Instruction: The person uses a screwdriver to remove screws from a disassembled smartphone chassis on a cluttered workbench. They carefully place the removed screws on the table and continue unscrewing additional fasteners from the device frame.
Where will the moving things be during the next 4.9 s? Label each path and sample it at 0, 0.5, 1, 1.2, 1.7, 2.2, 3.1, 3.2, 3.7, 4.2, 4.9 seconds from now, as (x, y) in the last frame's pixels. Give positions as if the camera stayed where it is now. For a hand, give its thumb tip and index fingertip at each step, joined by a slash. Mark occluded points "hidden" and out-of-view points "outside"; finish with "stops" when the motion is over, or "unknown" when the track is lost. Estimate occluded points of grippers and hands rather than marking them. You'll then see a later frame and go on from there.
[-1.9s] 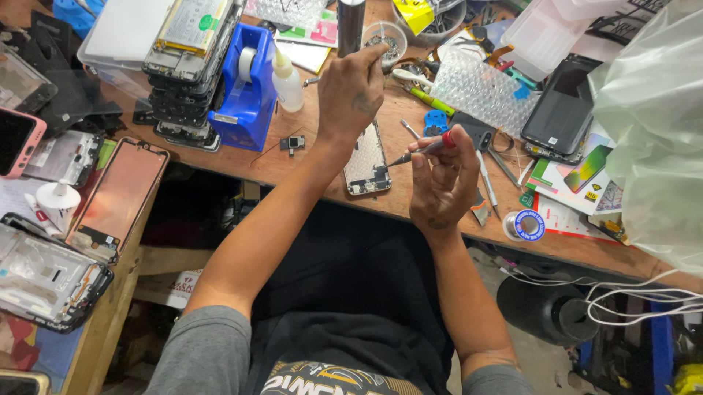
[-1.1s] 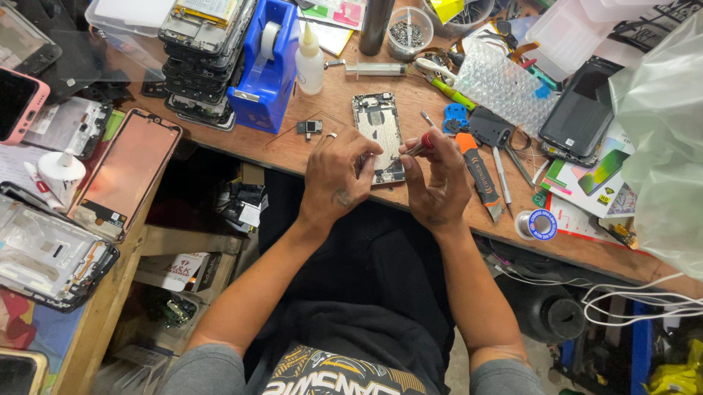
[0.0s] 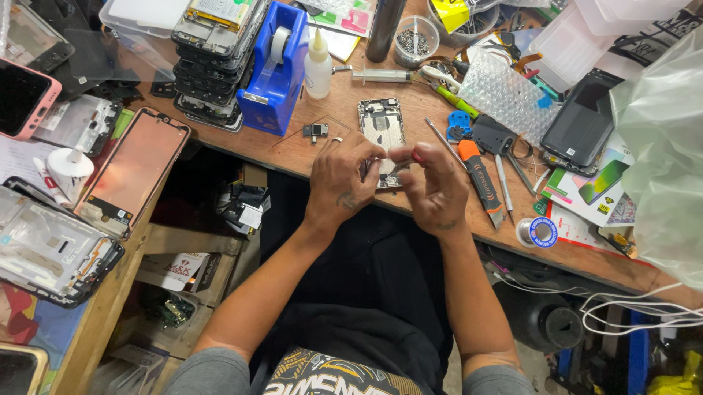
red-capped precision screwdriver: (409, 161) (412, 160) (417, 157) (425, 158) (436, 160) (449, 155) (446, 155) (442, 155) (406, 147) (397, 151) (392, 155)
left hand: (380, 162)/(382, 155) (378, 162)/(381, 156) (377, 162)/(382, 155) (378, 161)/(383, 156) (396, 173)/(393, 166) (427, 49)/(417, 57) (387, 169)/(387, 149) (389, 188)/(386, 154) (380, 196)/(381, 151) stops
right hand: (402, 178)/(417, 148) (404, 169)/(423, 145) (408, 170)/(434, 142) (416, 168)/(449, 140) (426, 170)/(468, 147) (437, 165)/(484, 140) (435, 165)/(482, 139) (431, 164)/(480, 138) (399, 157)/(431, 123) (391, 160)/(418, 132) (383, 167)/(407, 141)

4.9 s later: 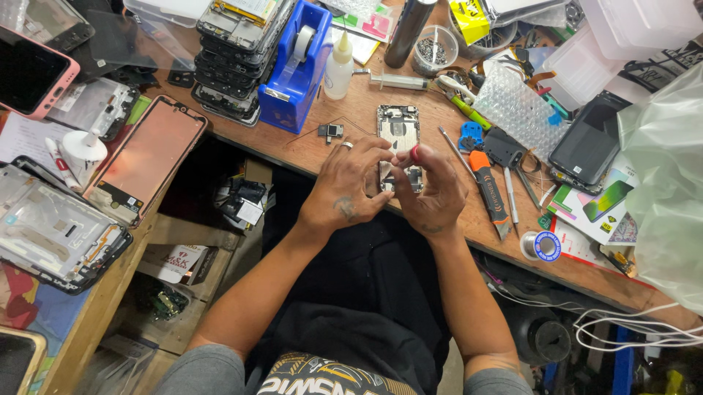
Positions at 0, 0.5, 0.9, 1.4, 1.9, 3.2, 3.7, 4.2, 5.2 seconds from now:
red-capped precision screwdriver: (405, 160) (400, 168) (406, 161) (402, 164) (408, 164) (433, 156) hidden hidden (472, 162)
open silver smartphone chassis: (399, 146) (398, 147) (398, 148) (399, 148) (399, 148) (397, 148) (413, 154) (413, 154) (401, 151)
left hand: (389, 196)/(392, 159) (389, 196)/(392, 158) (390, 198)/(390, 160) (389, 197)/(389, 161) (389, 197)/(390, 163) (387, 178)/(384, 168) (416, 129)/(410, 126) (445, 44)/(452, 33) (395, 191)/(397, 168)
right hand: (395, 172)/(422, 148) (389, 185)/(412, 161) (397, 172)/(415, 144) (388, 183)/(417, 152) (402, 171)/(422, 146) (423, 163)/(467, 139) (496, 185)/(541, 164) (514, 213)/(531, 193) (467, 160)/(473, 141)

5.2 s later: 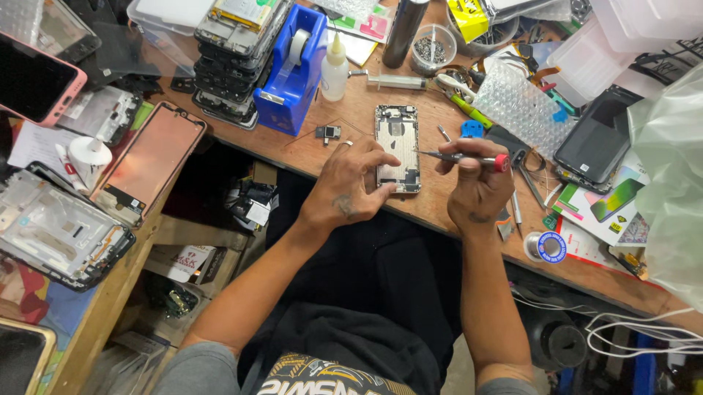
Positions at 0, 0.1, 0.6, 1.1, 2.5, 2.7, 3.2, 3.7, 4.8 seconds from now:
red-capped precision screwdriver: (467, 159) (462, 157) (431, 162) (423, 163) (458, 153) (461, 154) (464, 153) (455, 155) (490, 155)
open silver smartphone chassis: (398, 149) (397, 145) (394, 147) (393, 146) (398, 145) (398, 145) (398, 145) (400, 143) (417, 154)
left hand: (391, 189)/(393, 166) (391, 200)/(392, 168) (384, 192)/(383, 174) (386, 193)/(383, 174) (361, 161)/(362, 158) (357, 125)/(351, 123) (357, 116)/(362, 103) (392, 189)/(391, 170) (446, 51)/(440, 56)
right hand: (461, 156)/(468, 137) (439, 158)/(473, 133) (414, 171)/(453, 138) (408, 173)/(444, 139) (437, 155)/(496, 126) (439, 156)/(498, 128) (444, 155)/(500, 131) (438, 156)/(492, 130) (468, 153)/(530, 135)

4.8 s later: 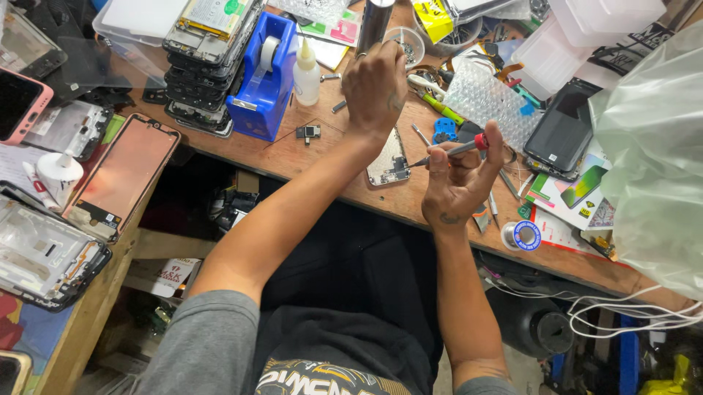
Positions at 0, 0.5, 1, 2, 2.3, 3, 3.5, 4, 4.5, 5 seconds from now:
red-capped precision screwdriver: (456, 150) (446, 151) (426, 155) (423, 159) (421, 160) (420, 160) (417, 161) (414, 164) (421, 155) (422, 153)
open silver smartphone chassis: (389, 156) (389, 156) (373, 142) stops
left hand: (406, 52)/(401, 57) (386, 124)/(383, 122) (376, 190)/(376, 170) (375, 188)/(373, 177) (376, 188)/(373, 176) (374, 188)/(372, 177) (375, 187)/(372, 174) (374, 188)/(375, 174) (376, 190)/(380, 177) (385, 180)/(381, 176)
right hand: (435, 150)/(491, 128) (428, 152)/(485, 127) (410, 159)/(455, 128) (407, 163)/(440, 137) (407, 164)/(437, 139) (406, 164)/(436, 140) (397, 167)/(429, 139) (393, 172)/(428, 140) (405, 162)/(436, 130) (406, 162)/(436, 130)

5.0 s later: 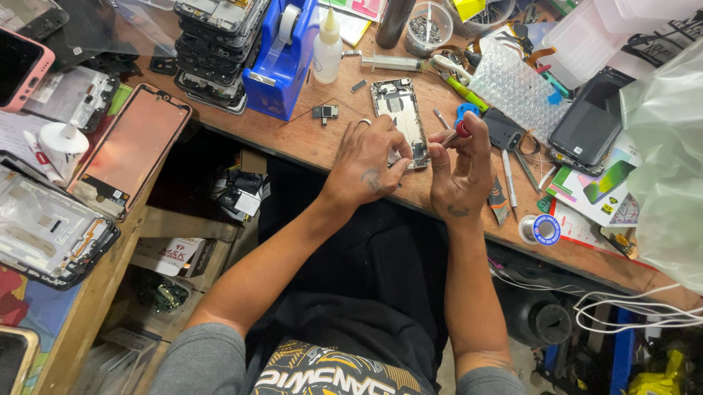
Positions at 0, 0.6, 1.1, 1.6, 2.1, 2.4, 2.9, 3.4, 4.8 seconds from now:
left hand: (407, 164)/(403, 160) (403, 143)/(400, 142) (414, 168)/(411, 159) (400, 137)/(398, 136) (410, 150)/(408, 137) (400, 131)/(395, 128) (358, 94)/(366, 81) (397, 156)/(411, 145) (415, 164)/(411, 156)
right hand: (432, 146)/(470, 114) (435, 147)/(473, 115) (434, 148)/(472, 115) (436, 147)/(475, 112) (437, 147)/(476, 112) (437, 146)/(474, 111) (435, 149)/(470, 117) (425, 159)/(462, 120) (447, 148)/(504, 113)

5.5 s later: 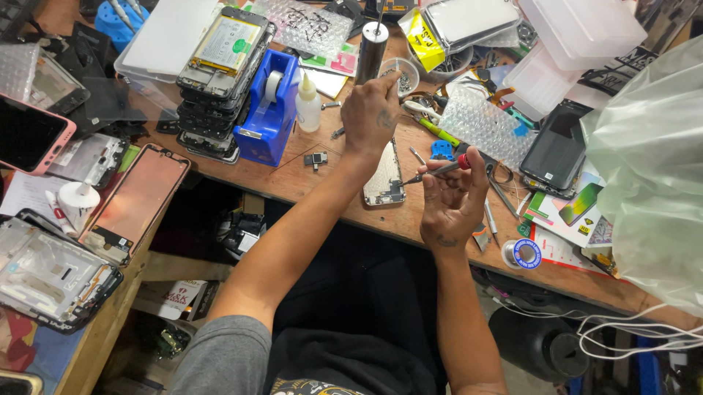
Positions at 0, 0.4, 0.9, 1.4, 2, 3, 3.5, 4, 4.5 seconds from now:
red-capped precision screwdriver: (444, 169) (424, 172) (405, 178) (403, 179) (399, 180) (400, 181) (405, 173) (417, 173) (414, 174)
open silver smartphone chassis: (383, 172) (383, 172) (365, 161) stops
left hand: (396, 82)/(400, 71) (380, 153)/(382, 145) (378, 165)/(381, 154) (378, 164)/(381, 154) (378, 164)/(381, 154) (375, 162)/(379, 154) (375, 162)/(380, 154) (366, 172)/(380, 170) (364, 172)/(379, 168)
right hand: (427, 178)/(473, 150) (408, 182)/(454, 150) (392, 190)/(422, 160) (392, 189)/(419, 160) (390, 192)/(408, 163) (396, 192)/(416, 161) (393, 188)/(422, 152) (405, 183)/(447, 151) (399, 187)/(436, 153)

